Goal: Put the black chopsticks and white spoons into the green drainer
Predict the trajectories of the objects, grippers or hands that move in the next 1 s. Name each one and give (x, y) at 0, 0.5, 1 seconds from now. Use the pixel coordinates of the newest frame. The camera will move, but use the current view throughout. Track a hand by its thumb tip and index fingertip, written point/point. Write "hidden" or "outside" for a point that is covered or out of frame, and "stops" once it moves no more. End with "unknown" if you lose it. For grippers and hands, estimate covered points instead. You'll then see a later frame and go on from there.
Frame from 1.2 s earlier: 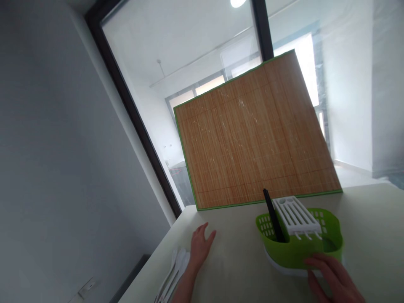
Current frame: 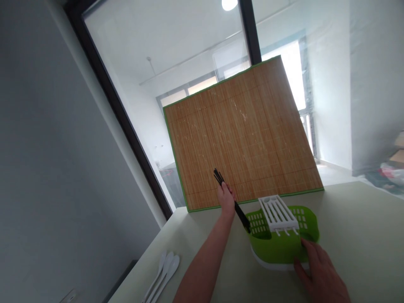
bundle of black chopsticks: (232, 200) (162, 230) (140, 279)
left hand: (223, 182)/(228, 187) (169, 226)/(166, 230) (151, 260)/(150, 262)

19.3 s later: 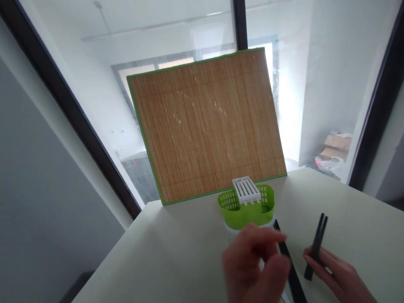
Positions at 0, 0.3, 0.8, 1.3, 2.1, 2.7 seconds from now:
pair of black chopsticks: (316, 246) (309, 248) (283, 222) (225, 188) (231, 192) (232, 191)
left hand: (293, 262)/(285, 240) (314, 252)/(316, 234) (283, 218)/(286, 213) (224, 177)/(223, 175) (233, 188)/(233, 186) (233, 187)/(234, 187)
right hand: (310, 264)/(303, 256) (304, 264)/(293, 252) (302, 250)/(295, 245) (291, 247)/(287, 247) (290, 250)/(286, 250) (290, 250)/(287, 252)

